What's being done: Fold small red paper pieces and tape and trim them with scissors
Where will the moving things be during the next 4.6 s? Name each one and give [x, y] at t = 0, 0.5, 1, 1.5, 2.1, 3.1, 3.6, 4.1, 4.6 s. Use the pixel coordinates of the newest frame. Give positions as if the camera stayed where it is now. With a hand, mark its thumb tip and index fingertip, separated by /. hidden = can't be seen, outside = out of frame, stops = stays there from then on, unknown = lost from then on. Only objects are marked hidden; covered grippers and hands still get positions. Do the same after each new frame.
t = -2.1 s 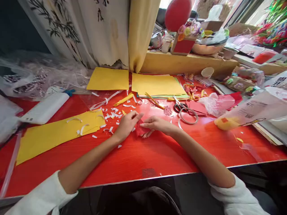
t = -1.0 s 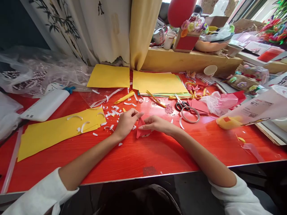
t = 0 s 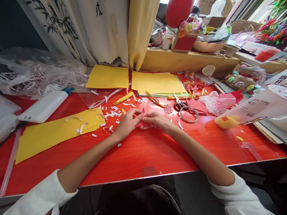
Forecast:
small folded red paper: [143, 118] [145, 117] [145, 115] [143, 114] [143, 113] stops
left hand: [144, 113]/[143, 115] [149, 123]/[149, 113] [142, 120]/[143, 120] [143, 118]/[145, 118] [141, 116]/[143, 118] [142, 114]/[140, 115] [142, 114]/[140, 118] stops
right hand: [140, 119]/[141, 122] [146, 110]/[144, 113] [144, 111]/[144, 118] [144, 116]/[144, 117] [144, 116]/[144, 116] [144, 115]/[142, 116] [142, 115]/[142, 117] [142, 118]/[141, 115] [144, 111]/[143, 114]

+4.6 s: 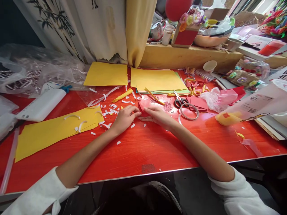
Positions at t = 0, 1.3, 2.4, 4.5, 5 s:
left hand: [142, 113]/[140, 115] [141, 112]/[138, 112] [142, 111]/[138, 116] [139, 109]/[134, 116] [139, 110]/[134, 116]
right hand: [143, 108]/[143, 112] [139, 117]/[139, 114] [140, 116]/[139, 116] unknown

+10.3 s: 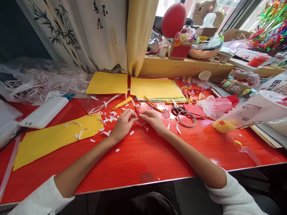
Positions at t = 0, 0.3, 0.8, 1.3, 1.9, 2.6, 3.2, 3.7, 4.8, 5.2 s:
right hand: [139, 115]/[140, 116] [139, 114]/[140, 117] [139, 116]/[142, 115] [137, 117]/[140, 119] [137, 116]/[140, 119] [137, 120]/[140, 120] [144, 113]/[138, 110] [142, 118]/[140, 118] [139, 116]/[139, 111] [139, 117]/[139, 112]

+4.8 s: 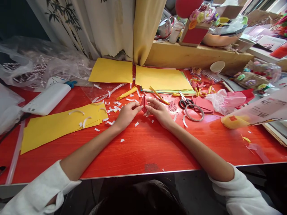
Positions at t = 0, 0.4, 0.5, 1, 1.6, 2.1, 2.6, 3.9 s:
small folded red paper: [144, 103] [144, 103] [143, 104] [143, 103] [143, 104] [143, 104] [143, 104] [139, 107]
left hand: [144, 106]/[142, 110] [144, 107]/[140, 112] [144, 107]/[139, 112] [143, 106]/[140, 111] [142, 105]/[140, 110] [143, 106]/[141, 111] [144, 106]/[137, 114] [144, 106]/[141, 112]
right hand: [146, 107]/[146, 101] [145, 108]/[145, 103] [145, 108]/[144, 103] [145, 106]/[144, 104] [147, 106]/[144, 107] [145, 106]/[146, 110] [145, 106]/[146, 112] [141, 111]/[143, 115]

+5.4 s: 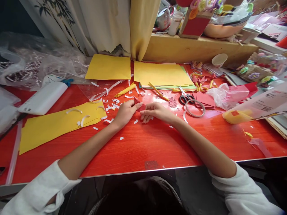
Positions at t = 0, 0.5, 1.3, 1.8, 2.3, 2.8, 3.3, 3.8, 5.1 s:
small folded red paper: [139, 104] [140, 104] [140, 102] [142, 104] [143, 104] [141, 109] [144, 106] [147, 106] [143, 109]
left hand: [142, 102]/[137, 110] [143, 101]/[136, 111] [141, 103]/[137, 109] [140, 104]/[141, 108] [142, 104]/[142, 110] [144, 104]/[138, 110] [144, 105]/[143, 102] [142, 105]/[145, 101] [144, 106]/[143, 108]
right hand: [139, 112]/[143, 116] [139, 110]/[142, 114] [142, 106]/[143, 111] [141, 107]/[143, 112] [140, 107]/[146, 113] [140, 113]/[143, 116] [146, 105]/[145, 102] [150, 105]/[148, 101] [142, 105]/[144, 109]

